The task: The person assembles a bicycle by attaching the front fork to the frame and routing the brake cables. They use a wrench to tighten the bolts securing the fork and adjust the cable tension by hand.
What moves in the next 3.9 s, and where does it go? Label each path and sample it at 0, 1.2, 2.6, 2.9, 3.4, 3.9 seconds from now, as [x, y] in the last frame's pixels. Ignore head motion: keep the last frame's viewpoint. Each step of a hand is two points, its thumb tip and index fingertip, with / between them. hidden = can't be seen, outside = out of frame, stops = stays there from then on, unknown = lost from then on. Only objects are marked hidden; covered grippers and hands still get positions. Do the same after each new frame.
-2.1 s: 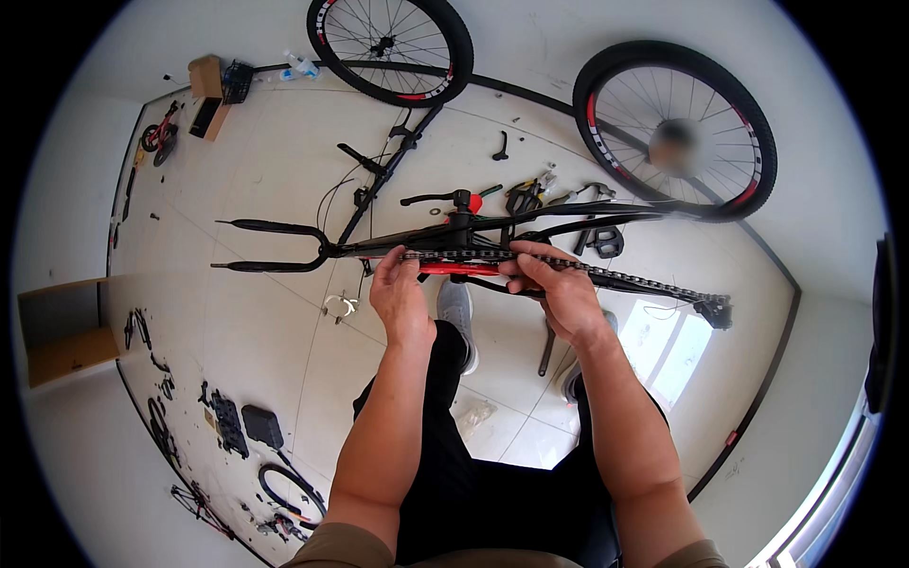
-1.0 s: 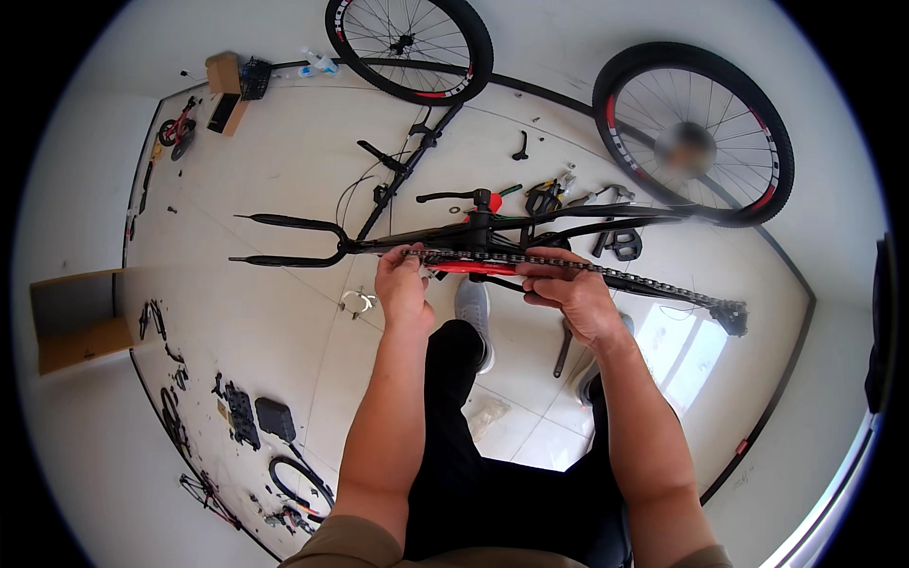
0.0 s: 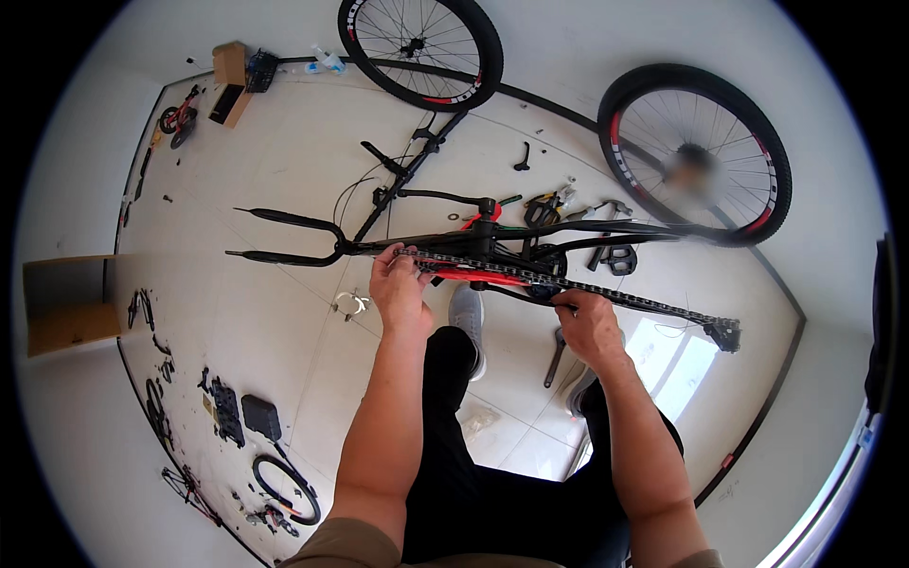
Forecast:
bicycle chain: [561, 283] [561, 284] [591, 274] [602, 259] [614, 279] [652, 284]
left hand: [405, 255]/[400, 244] [414, 240]/[413, 230] [427, 233]/[428, 216] [409, 224]/[414, 209] [425, 236]/[427, 220] [490, 255]/[493, 238]
right hand: [563, 306]/[556, 301] [562, 307]/[557, 301] [549, 284]/[539, 273] [590, 252]/[572, 243] [605, 285]/[599, 270] [773, 307]/[764, 266]

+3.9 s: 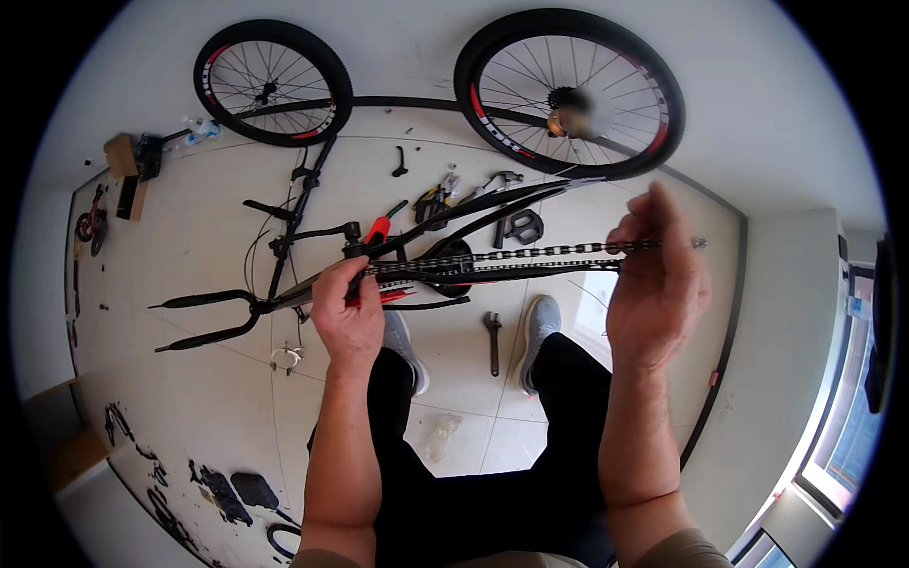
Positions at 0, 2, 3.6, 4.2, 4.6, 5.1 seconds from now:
black and red bicycle frame with fork: [372, 267] [371, 271] [390, 255] stops
bicycle chain: [525, 253] [535, 270] [584, 249] [593, 247] stops
left hand: [367, 278]/[362, 261] [351, 276]/[345, 257] [414, 266]/[402, 263] stops
right hand: [679, 229]/[653, 185] [699, 232]/[687, 230] [667, 241]/[669, 241] [670, 237]/[674, 237] stops

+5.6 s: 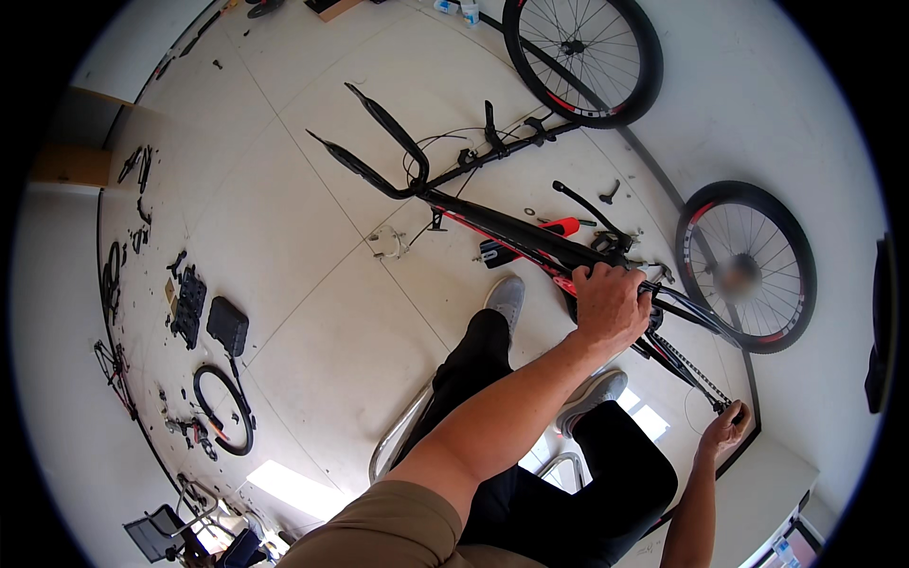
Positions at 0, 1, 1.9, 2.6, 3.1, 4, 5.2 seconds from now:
left hand: [645, 296]/[639, 279] [646, 296]/[640, 279] [642, 299]/[635, 284] [631, 291]/[622, 271] [634, 292]/[627, 273] [638, 294]/[631, 275] [386, 184]/[342, 189]

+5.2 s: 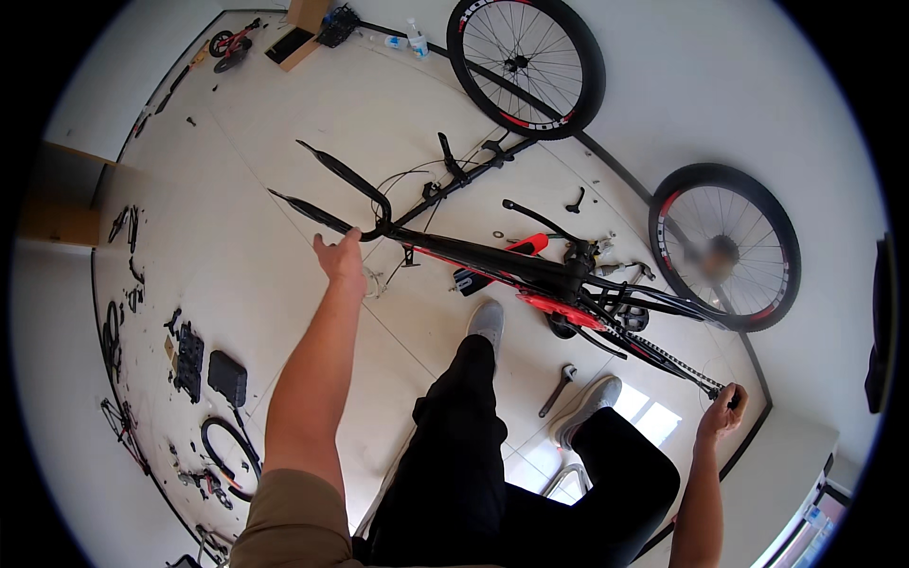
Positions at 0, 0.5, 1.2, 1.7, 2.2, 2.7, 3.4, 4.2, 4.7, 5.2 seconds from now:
black and red bicycle frame with fork: [523, 268] [530, 271] [587, 290] [630, 320] [647, 315] [655, 329] [659, 336] [681, 379] [674, 365] [655, 342]
bicycle chain: [665, 356] [668, 364] [646, 371] [642, 403] [675, 424] stops
left hand: [357, 229]/[319, 237] [323, 190]/[331, 206] [345, 146]/[337, 175] [470, 118]/[439, 162] [647, 174]/[591, 199] [684, 207]/[634, 238] [711, 245]/[664, 271] [715, 232]/[659, 255] [700, 206]/[646, 233] [683, 200]/[633, 227]
right hand: [732, 385]/[730, 385] [734, 393]/[732, 393] [704, 406]/[704, 406] [675, 432]/[680, 439] [690, 373]/[690, 358] [647, 345]/[648, 331] [641, 350]/[644, 337] [594, 367]/[591, 351] [663, 368]/[646, 364] [646, 350]/[639, 352]

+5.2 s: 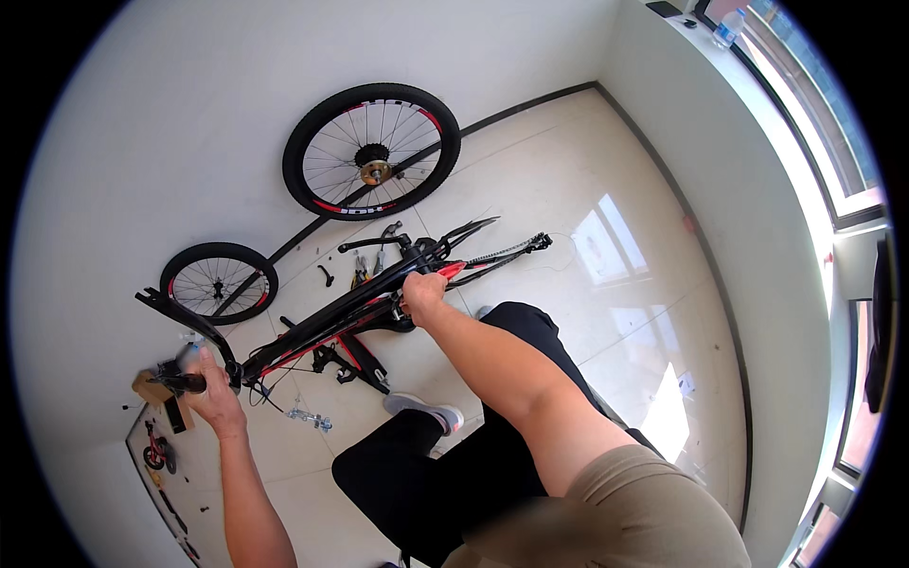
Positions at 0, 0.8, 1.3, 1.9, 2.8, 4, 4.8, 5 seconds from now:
black and red bicycle frame with fork: [362, 301] [357, 301] [342, 312] [336, 314] [336, 314] [327, 319] [304, 354] [309, 357]
left hand: [204, 344]/[217, 373] [209, 350]/[220, 377] [211, 341]/[221, 372] [211, 348]/[223, 377] [221, 348]/[231, 379] [221, 354]/[230, 384] [238, 344]/[247, 353] [243, 334]/[251, 346]
right hand: [417, 276]/[424, 280] [417, 273]/[415, 277] [421, 269]/[418, 275] [415, 277]/[407, 282] [424, 269]/[418, 273] [419, 267]/[411, 272] [447, 354]/[449, 343] [455, 351]/[458, 339]

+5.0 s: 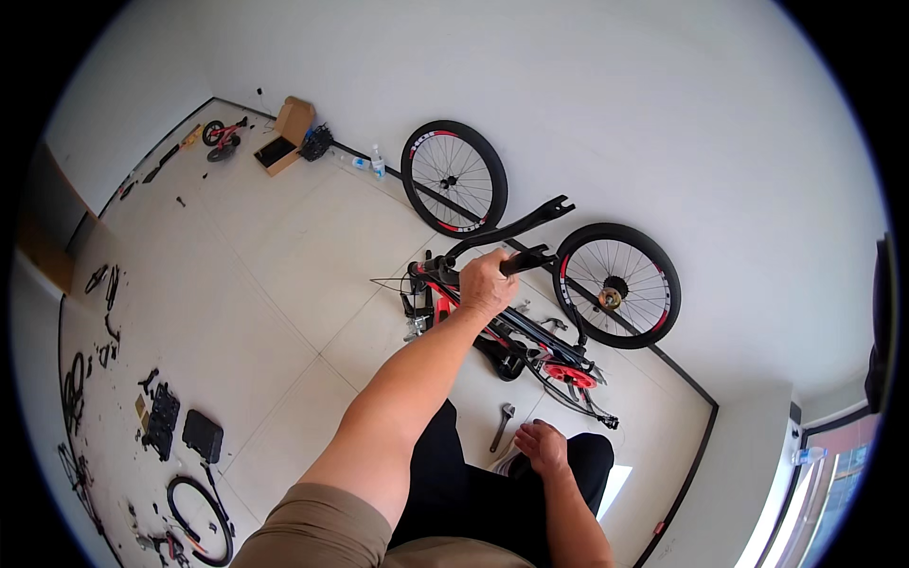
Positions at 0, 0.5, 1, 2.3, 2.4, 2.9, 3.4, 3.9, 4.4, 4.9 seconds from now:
black and red bicycle frame with fork: [523, 327] [509, 326] [523, 322] [553, 327] stops
left hand: [516, 259]/[504, 267] [529, 258]/[519, 265] [523, 250]/[510, 253] [494, 252]/[474, 267] [499, 249]/[479, 267] [496, 263]/[479, 274] [508, 258]/[485, 273] [512, 253]/[490, 270] [510, 254]/[491, 267] [512, 265]/[489, 279]
right hand: [536, 425]/[534, 421] [537, 432]/[535, 427] [529, 430]/[528, 424] [463, 400]/[462, 394] stops

